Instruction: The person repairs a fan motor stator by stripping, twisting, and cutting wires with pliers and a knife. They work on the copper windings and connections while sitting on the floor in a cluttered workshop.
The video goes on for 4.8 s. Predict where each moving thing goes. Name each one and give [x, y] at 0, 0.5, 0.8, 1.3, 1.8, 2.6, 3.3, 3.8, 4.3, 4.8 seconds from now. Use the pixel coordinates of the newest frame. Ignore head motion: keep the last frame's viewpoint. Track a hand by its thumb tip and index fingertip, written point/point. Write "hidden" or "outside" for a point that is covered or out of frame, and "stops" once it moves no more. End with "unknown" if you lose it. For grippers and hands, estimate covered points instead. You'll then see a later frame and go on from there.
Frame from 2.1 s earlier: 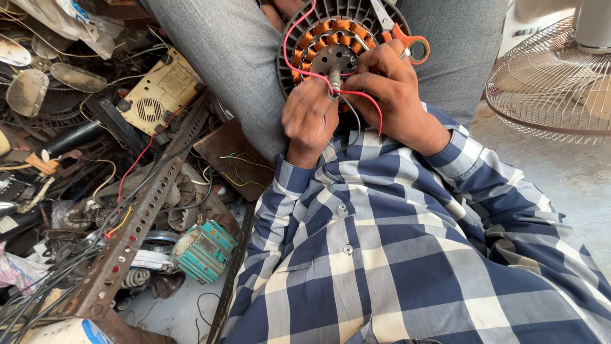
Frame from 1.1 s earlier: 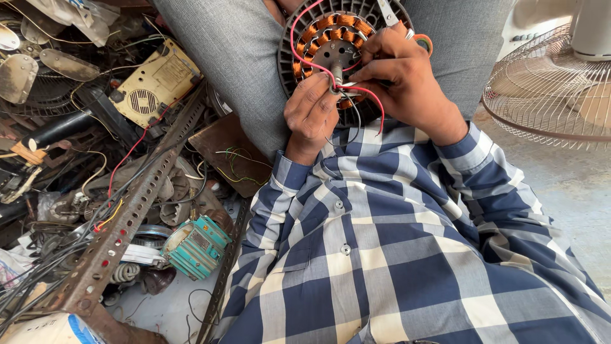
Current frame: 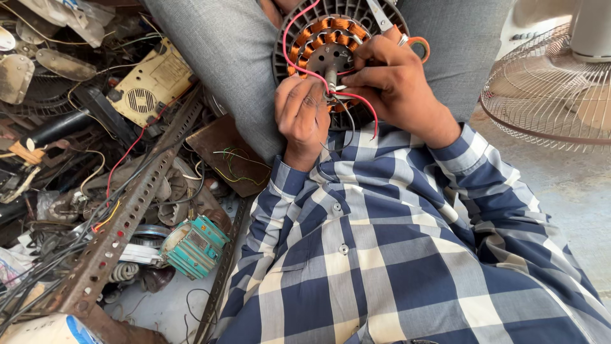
copper-wound fan stator: [330, 60] [330, 61] [329, 59] [326, 62] [317, 65] [318, 66] [318, 68] [318, 66] [312, 71] [311, 68]
white insulation sleeve: [360, 44] [360, 44] [360, 44] [350, 50] [362, 60] [381, 75] [381, 74] [381, 74] [376, 72] hidden
left hand: [321, 86]/[319, 79] [328, 94]/[328, 83] [342, 94]/[335, 82] [345, 80]/[343, 63] [335, 90]/[335, 78] [342, 83]/[339, 77] [341, 86]/[340, 81] [339, 86]/[339, 82] [325, 90]/[321, 98] [328, 79]/[320, 70]
right hand: [343, 97]/[343, 81] [355, 92]/[353, 75] [384, 59]/[374, 50] [355, 72]/[352, 65] [351, 57]/[351, 51] [362, 80]/[366, 74] [358, 79]/[361, 74] [359, 82]/[361, 75] [354, 79]/[358, 75] [336, 82]/[335, 78]

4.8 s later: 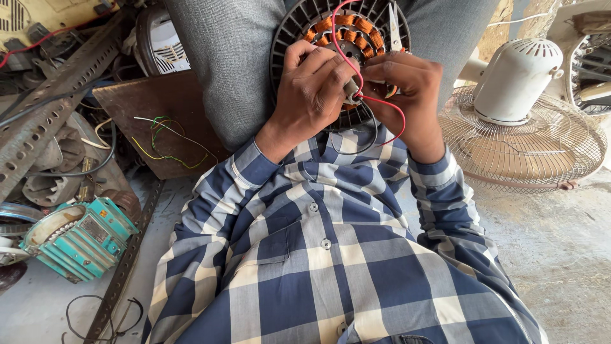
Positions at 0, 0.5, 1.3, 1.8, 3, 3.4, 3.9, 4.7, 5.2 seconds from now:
copper-wound fan stator: [341, 56] [342, 58] [340, 58] [340, 56] [333, 56] [335, 59] [335, 56] [328, 59] [335, 61]
left hand: [348, 73]/[357, 63] [349, 79]/[359, 63] [359, 94]/[376, 85] [356, 97]/[363, 93] [350, 89]/[352, 82] [350, 88]/[353, 80] [349, 88]/[346, 90] [342, 88]/[345, 82] [346, 89]/[346, 90]
right hand: [361, 81]/[366, 77] [354, 75]/[367, 73] [370, 99]/[382, 96] [374, 97]/[377, 98] [378, 86]/[381, 80] [370, 93]/[375, 87] [369, 91]/[376, 82] [378, 71]/[380, 64] [370, 90]/[371, 81]

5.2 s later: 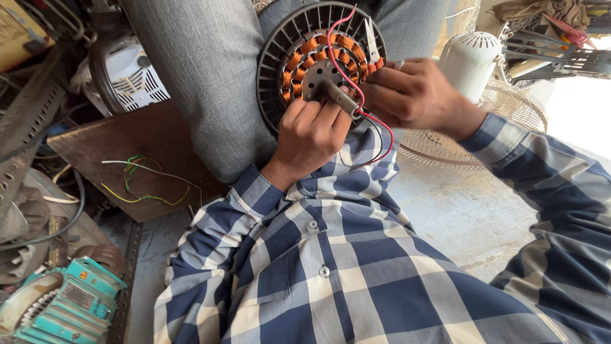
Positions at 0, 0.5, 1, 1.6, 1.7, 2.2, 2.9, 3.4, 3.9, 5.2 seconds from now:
copper-wound fan stator: [325, 77] [324, 80] [327, 77] [328, 77] [328, 78] [332, 78] [337, 83] [333, 85] [330, 85] [336, 90]
red and black lead wires: [359, 112] [358, 114] [357, 111] [354, 107] [350, 107] [347, 111] [348, 119] [332, 117] [324, 119] [326, 126]
left hand: [340, 104]/[340, 104] [340, 106]/[344, 99] [344, 102]/[344, 101] [343, 104]/[344, 100] [345, 105]/[347, 98] [350, 105]/[356, 94] [352, 112]/[361, 98] [346, 115]/[355, 102] [341, 113]/[351, 103] [343, 118]/[354, 103]
right hand: [362, 101]/[362, 91] [368, 101]/[367, 90] [369, 97]/[370, 95] [371, 108]/[374, 88] [365, 100]/[367, 92] [363, 101]/[364, 102] [374, 114]/[376, 105] [365, 121]/[366, 106] [362, 119]/[358, 112] [362, 115]/[364, 102]

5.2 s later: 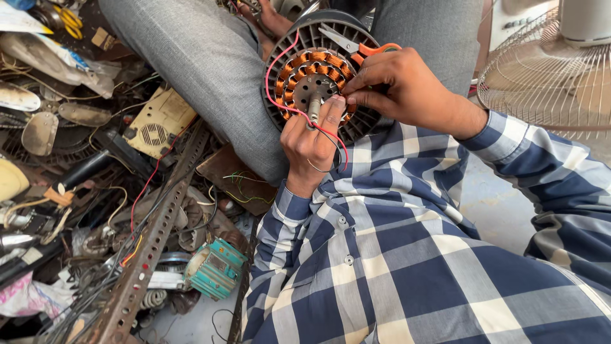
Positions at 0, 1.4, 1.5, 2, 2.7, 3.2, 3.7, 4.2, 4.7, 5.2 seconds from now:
copper-wound fan stator: [315, 91] [315, 89] [316, 85] [318, 85] [321, 82] stops
red and black lead wires: [314, 124] [311, 123] [315, 121] [319, 121] [326, 114] stops
left hand: [335, 111]/[339, 96] [333, 116]/[323, 117] [326, 113]/[311, 113] [329, 96]/[314, 97] [322, 107]/[315, 100] [328, 103]/[319, 97] [327, 103]/[319, 98] stops
right hand: [350, 104]/[349, 91] [350, 109]/[341, 91] [346, 110]/[339, 95] [336, 112]/[339, 100] [344, 103]/[336, 93] [347, 107]/[348, 96] [348, 104]/[343, 96] [359, 97]/[349, 86] [356, 100]/[346, 85] [350, 110]/[343, 93]

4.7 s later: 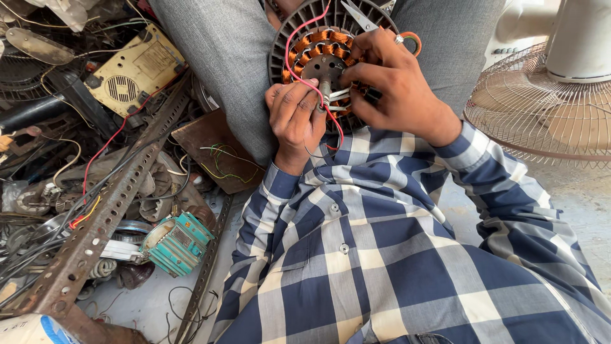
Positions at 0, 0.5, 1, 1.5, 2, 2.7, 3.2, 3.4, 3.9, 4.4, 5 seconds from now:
copper-wound fan stator: [324, 71] [324, 73] [322, 74] [321, 77] [319, 79] [325, 83] [326, 84] stops
red and black lead wires: [326, 105] [323, 106] [328, 103] [336, 94] [346, 85] [340, 97] [339, 87] [339, 85] [339, 88] [338, 86] [334, 89]
left hand: [322, 94]/[319, 88] [318, 94]/[317, 90] [322, 94]/[319, 88] [316, 107]/[311, 94] [343, 106]/[337, 94] [331, 123]/[329, 105] [344, 120]/[344, 108] [340, 107]/[341, 99] [341, 115]/[340, 108] [324, 132]/[327, 115] [331, 105]/[321, 102]
right hand: [354, 97]/[348, 80] [346, 106]/[344, 88] [345, 104]/[345, 88] [346, 106]/[345, 90] [348, 100]/[351, 86] [345, 93]/[350, 81] [345, 105]/[347, 91] [341, 106]/[345, 92] [345, 104]/[353, 95] [347, 100]/[355, 91] [344, 97]/[353, 89]

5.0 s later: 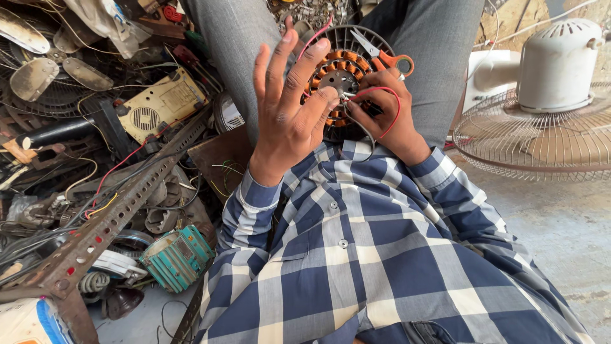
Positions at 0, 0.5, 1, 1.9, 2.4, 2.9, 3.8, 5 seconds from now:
orange-handled scissors: [378, 55] [378, 55] [378, 55] [378, 55] [386, 57] [390, 63] [332, 142] [337, 148]
red and black lead wires: [342, 97] [338, 103] [375, 79] [320, 107] [335, 92] [336, 105] [331, 117] [339, 99]
left hand: [341, 96]/[332, 95] [330, 105]/[322, 97] [358, 109]/[366, 95] [309, 113]/[300, 112] [236, 136]/[220, 123] [329, 114]/[322, 112] [314, 128]/[316, 132] [315, 140]/[318, 153]
right hand: [349, 106]/[357, 99] [351, 102]/[368, 94] [356, 101]/[364, 86] [354, 102]/[358, 94] [396, 85]/[397, 54] [393, 85]/[399, 64] [333, 174]/[341, 157] [342, 179]/[350, 167]

